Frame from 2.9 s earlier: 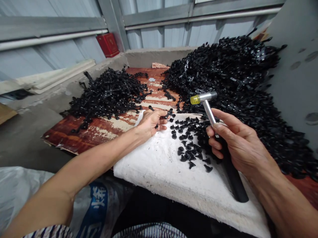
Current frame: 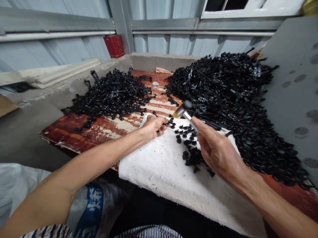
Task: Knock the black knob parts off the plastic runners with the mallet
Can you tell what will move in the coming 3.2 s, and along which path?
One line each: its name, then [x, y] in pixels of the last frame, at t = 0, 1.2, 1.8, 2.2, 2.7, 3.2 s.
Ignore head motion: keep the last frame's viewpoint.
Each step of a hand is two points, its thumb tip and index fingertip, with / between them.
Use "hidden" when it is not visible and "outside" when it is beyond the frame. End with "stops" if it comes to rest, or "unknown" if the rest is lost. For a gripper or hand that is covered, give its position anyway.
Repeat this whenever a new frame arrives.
mallet with yellow tip and black handle: [198, 130] [229, 134] [226, 135] [226, 135] stops
black plastic runner with knobs: [165, 124] [170, 134] stops
left hand: [169, 121]/[168, 120] [179, 131]/[168, 135] stops
right hand: [199, 136]/[187, 119] [225, 126]/[221, 112] [223, 127]/[219, 114] [222, 128]/[217, 114] [220, 129]/[216, 115] [220, 129]/[216, 114]

